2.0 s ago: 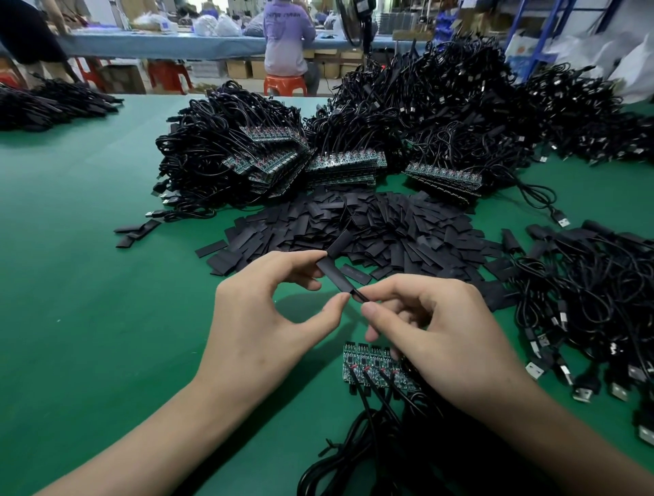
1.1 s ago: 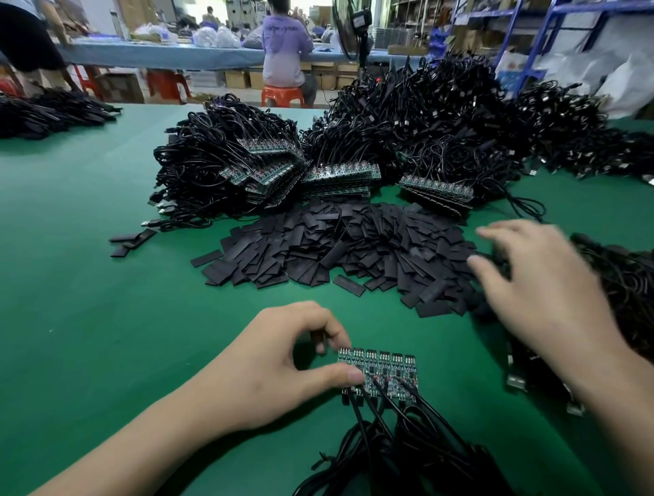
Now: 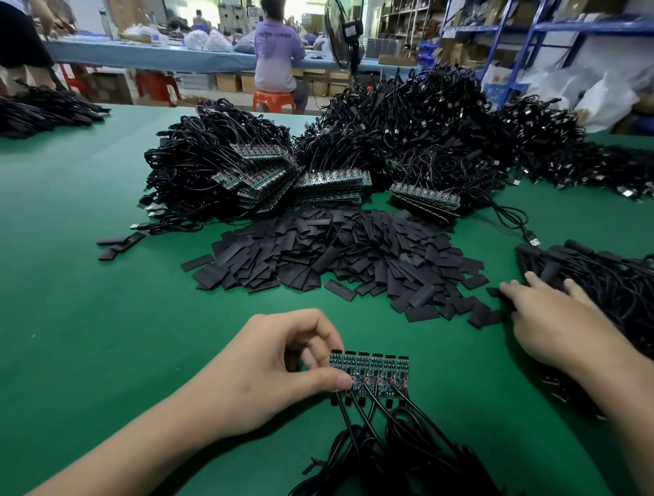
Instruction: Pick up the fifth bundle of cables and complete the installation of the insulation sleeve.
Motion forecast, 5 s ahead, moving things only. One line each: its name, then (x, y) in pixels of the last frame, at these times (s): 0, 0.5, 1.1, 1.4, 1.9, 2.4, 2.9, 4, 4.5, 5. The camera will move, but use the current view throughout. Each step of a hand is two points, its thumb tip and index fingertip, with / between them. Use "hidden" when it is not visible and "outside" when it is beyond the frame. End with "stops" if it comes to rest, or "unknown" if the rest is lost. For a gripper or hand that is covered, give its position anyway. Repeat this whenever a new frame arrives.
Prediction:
circuit board panel with black cables: (376, 411) (381, 405) (366, 393) (365, 395) (362, 403) stops
black USB cable with small circuit board: hidden hidden hidden hidden (350, 409) (540, 385) (465, 401) (426, 408) (433, 403) (430, 408)
black insulation sleeve: hidden hidden hidden hidden hidden (215, 273) (214, 276) (332, 330) (324, 325) (332, 340)
left hand: (354, 381)/(340, 352) (354, 361)/(350, 345) (339, 340)/(340, 339) (336, 341)/(338, 345) (343, 322)/(324, 325) (225, 283)/(217, 247) (227, 286)/(207, 257) (349, 351)/(345, 321) (333, 337)/(335, 318) (341, 348)/(345, 329)
right hand: (531, 313)/(504, 275) (438, 288)/(436, 249) (341, 330)/(341, 343) (339, 337)/(340, 353) (330, 343)/(319, 335) (434, 238)/(448, 269) (374, 310)/(371, 337) (347, 332)/(360, 353) (356, 327)/(364, 363) (356, 340)/(370, 373)

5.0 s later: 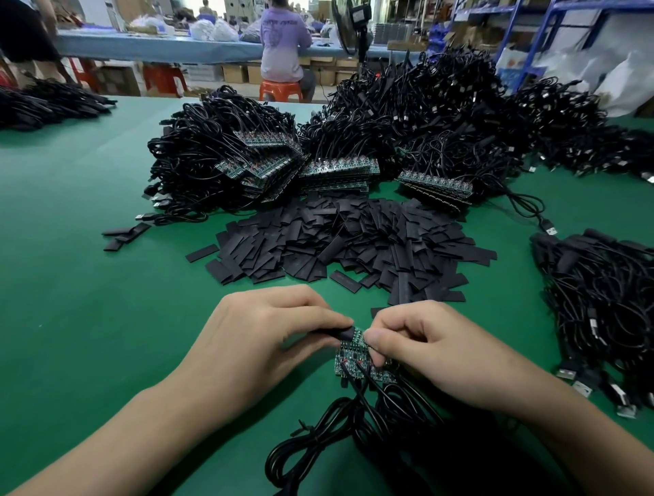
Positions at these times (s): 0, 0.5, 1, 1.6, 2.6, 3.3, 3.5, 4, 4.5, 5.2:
black USB cable with small circuit board: (439, 404) (438, 412) (440, 401) (429, 397) (420, 398) (409, 391) (413, 394) (552, 322) (558, 318) (558, 318)
black insulation sleeve: (337, 332) (339, 347) (333, 331) (329, 318) (336, 303) (340, 301) (342, 299) (457, 222) (508, 259) (508, 259)
left hand: (347, 341)/(351, 322) (355, 358)/(361, 341) (346, 341)/(350, 320) (350, 329)/(350, 311) (350, 323)/(335, 274) (355, 331)/(338, 276) (352, 329)/(338, 276) (336, 323)/(333, 324) (354, 361)/(347, 329) (351, 351)/(345, 345)
right hand: (363, 333)/(377, 367) (351, 349)/(357, 372) (361, 338)/(368, 351) (356, 332)/(369, 332) (360, 331)/(356, 334) (358, 335)/(359, 333) (356, 331)/(359, 333) (475, 244)/(469, 250) (351, 321)/(350, 331) (345, 330)/(349, 354)

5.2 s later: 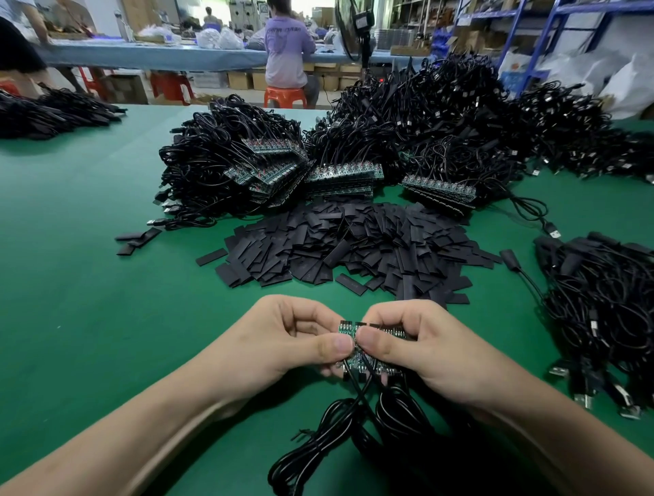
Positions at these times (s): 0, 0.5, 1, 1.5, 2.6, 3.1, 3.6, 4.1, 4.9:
circuit board panel with black cables: (386, 394) (395, 391) (369, 415) stops
black USB cable with small circuit board: hidden (359, 417) (370, 446) (480, 381) (409, 386) (414, 362) (415, 375) (416, 386) (411, 343)
black insulation sleeve: hidden hidden hidden (228, 269) (333, 321) (322, 306) (328, 324) (332, 336) (328, 318)
left hand: (357, 350)/(351, 345) (358, 351)/(344, 340) (294, 259)/(302, 291) (238, 281)/(228, 242) (362, 336)/(354, 319) (334, 314)/(335, 295) (341, 334)/(343, 315) (348, 346)/(352, 324) (345, 328)/(346, 310)
right hand: (352, 331)/(355, 354) (353, 327)/(352, 350) (348, 356)/(343, 377) (398, 296)/(389, 319) (351, 321)/(364, 349) (374, 310)/(382, 338) (366, 334)/(397, 359) (366, 342)/(387, 364) (362, 329)/(368, 328)

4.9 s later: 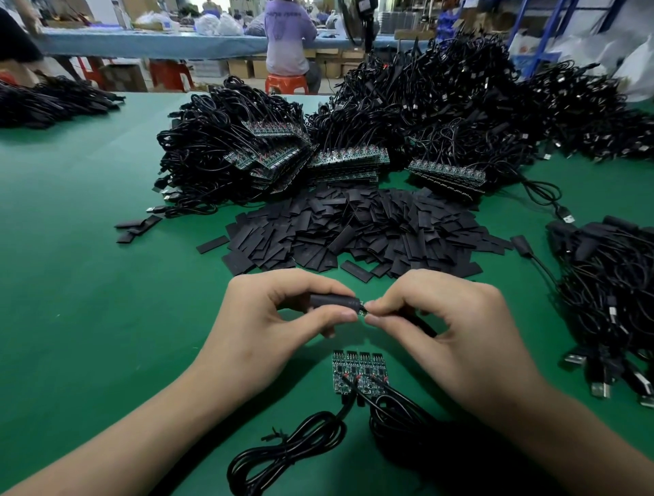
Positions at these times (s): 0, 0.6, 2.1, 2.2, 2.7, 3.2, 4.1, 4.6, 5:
circuit board panel with black cables: (376, 403) (376, 403) (376, 403) (374, 406) (383, 383) (384, 383) (387, 391) stops
black USB cable with small circuit board: (424, 329) (426, 327) (484, 327) (504, 275) (536, 283) stops
black USB cable with small circuit board: hidden hidden hidden hidden hidden hidden (541, 379) (479, 380) (462, 393)
black insulation sleeve: (335, 303) (337, 302) (419, 233) (467, 218) (520, 247) stops
black insulation sleeve: hidden hidden hidden hidden hidden hidden (337, 237) (383, 266) (359, 305)
left hand: (353, 315)/(353, 297) (354, 312)/(356, 295) (366, 322)/(351, 301) (371, 354)/(344, 340) (372, 331)/(360, 324) (362, 325)/(362, 330) (349, 233)/(341, 220) (377, 269)/(373, 263) (385, 326)/(378, 295)
right hand: (370, 316)/(376, 315) (374, 314)/(380, 315) (438, 256)/(441, 265) (491, 235)/(494, 244) (358, 341)/(356, 345) (366, 330)/(356, 342) (428, 252)/(434, 280) (401, 271)/(433, 297) (376, 290)/(382, 314)

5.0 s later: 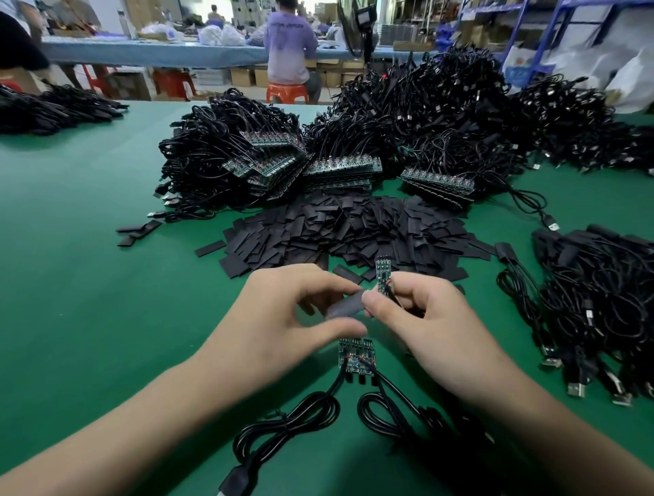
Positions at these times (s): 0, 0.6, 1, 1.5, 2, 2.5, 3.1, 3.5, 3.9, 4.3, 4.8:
black USB cable with small circuit board: (441, 389) (421, 393) (424, 396) (423, 399) (427, 403) (401, 318) (387, 316) (392, 356) (384, 357) (383, 363) (402, 366)
black insulation sleeve: (346, 306) (321, 303) (325, 315) (328, 330) (340, 349) (324, 313) (328, 310) (328, 296) (340, 278) (331, 286) (341, 283)
left hand: (369, 325)/(364, 296) (339, 318)/(339, 297) (343, 328)/(345, 304) (345, 340)/(349, 319) (355, 360)/(361, 338) (345, 327)/(346, 305) (347, 318)/(346, 296) (344, 307)/(335, 271) (351, 298)/(331, 236) (341, 307)/(330, 252) (350, 307)/(335, 237)
right hand: (362, 292)/(369, 315) (358, 318)/(399, 346) (358, 326)/(406, 351) (357, 338)/(405, 360) (356, 351)/(395, 377) (361, 319)/(371, 321) (360, 314)/(362, 303) (356, 314)/(355, 306) (366, 307)/(351, 293) (348, 325)/(340, 303) (357, 308)/(346, 314)

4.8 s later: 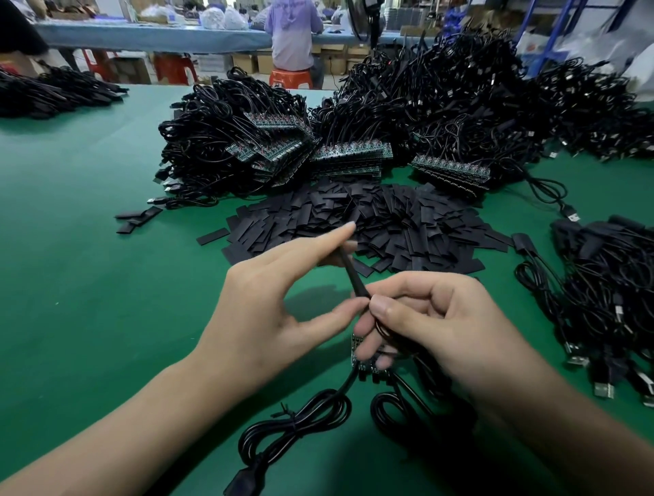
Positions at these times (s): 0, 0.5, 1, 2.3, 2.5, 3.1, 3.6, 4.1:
black USB cable with small circuit board: (429, 368) (424, 364) (550, 328) (552, 286) stops
black USB cable with small circuit board: hidden hidden hidden (321, 390) (444, 363) (466, 369) (463, 385) (469, 384)
black insulation sleeve: (354, 274) (358, 272) (491, 212) hidden hidden hidden hidden hidden
black insulation sleeve: hidden hidden hidden hidden hidden (258, 232) (377, 287) (344, 284)
left hand: (363, 299)/(347, 224) (364, 301)/(354, 239) (382, 347)/(363, 309) (355, 272)/(354, 303) (295, 244)/(299, 230) (254, 230)/(262, 224) (372, 296)/(378, 279) (355, 299)/(350, 277)
right hand: (370, 301)/(359, 308) (380, 303)/(350, 306) (503, 231)/(497, 216) (346, 311)/(340, 328) (439, 232)/(428, 268) (399, 269)/(393, 302) (386, 275)/(383, 299) (393, 275)/(388, 317)

